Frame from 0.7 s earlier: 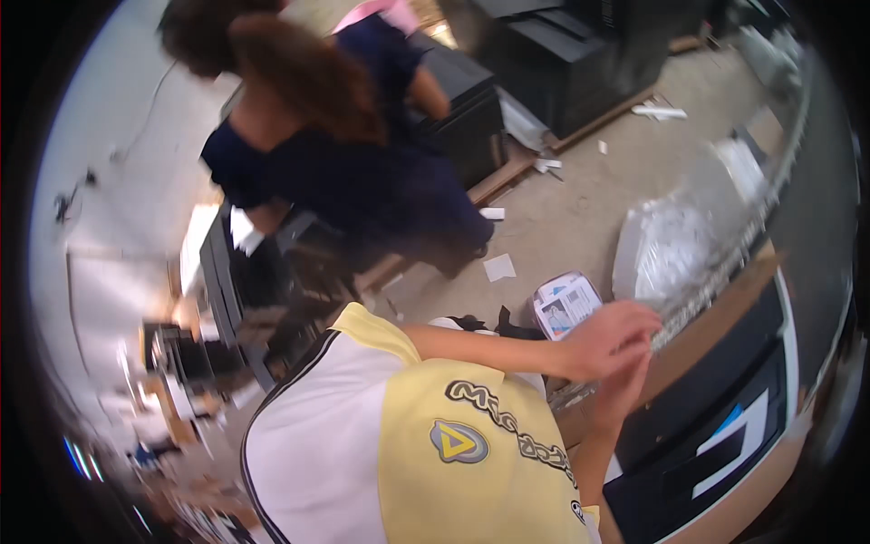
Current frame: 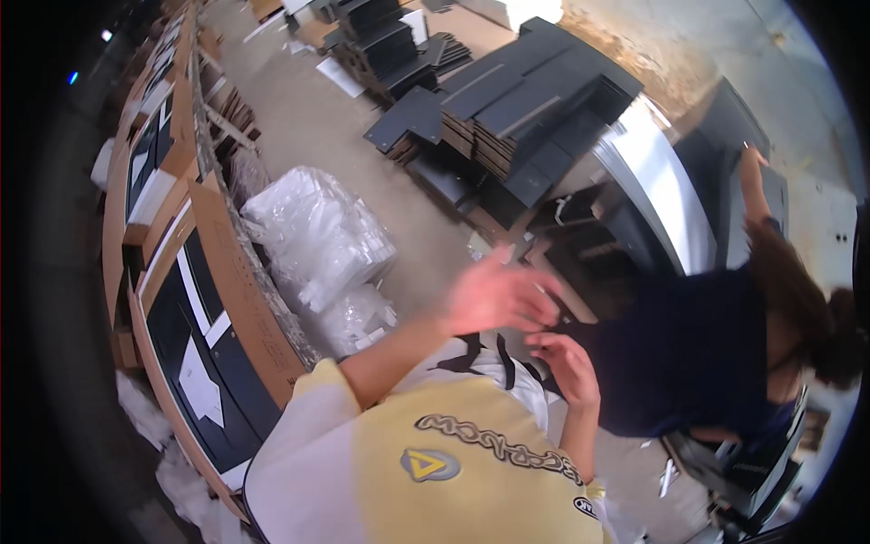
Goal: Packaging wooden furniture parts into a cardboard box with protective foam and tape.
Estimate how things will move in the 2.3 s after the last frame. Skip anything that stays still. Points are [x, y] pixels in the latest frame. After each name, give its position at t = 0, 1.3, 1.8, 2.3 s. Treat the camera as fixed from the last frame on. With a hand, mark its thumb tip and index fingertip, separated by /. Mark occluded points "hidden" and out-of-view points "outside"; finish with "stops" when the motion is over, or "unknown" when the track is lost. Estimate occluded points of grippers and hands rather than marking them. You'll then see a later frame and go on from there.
dark gray drilled wooden panel: hidden [404, 124] [366, 99] [369, 55]
dark gray drilled wooden panel: [406, 120] [434, 106] [386, 71] [342, 64]
left hand: [518, 262]/[558, 302] [394, 122]/[390, 126] [361, 89]/[361, 98] [335, 66]/[339, 72]
right hand: [579, 352]/[547, 329] [435, 146]/[431, 150] [378, 102]/[381, 105] [372, 113]/[372, 120]

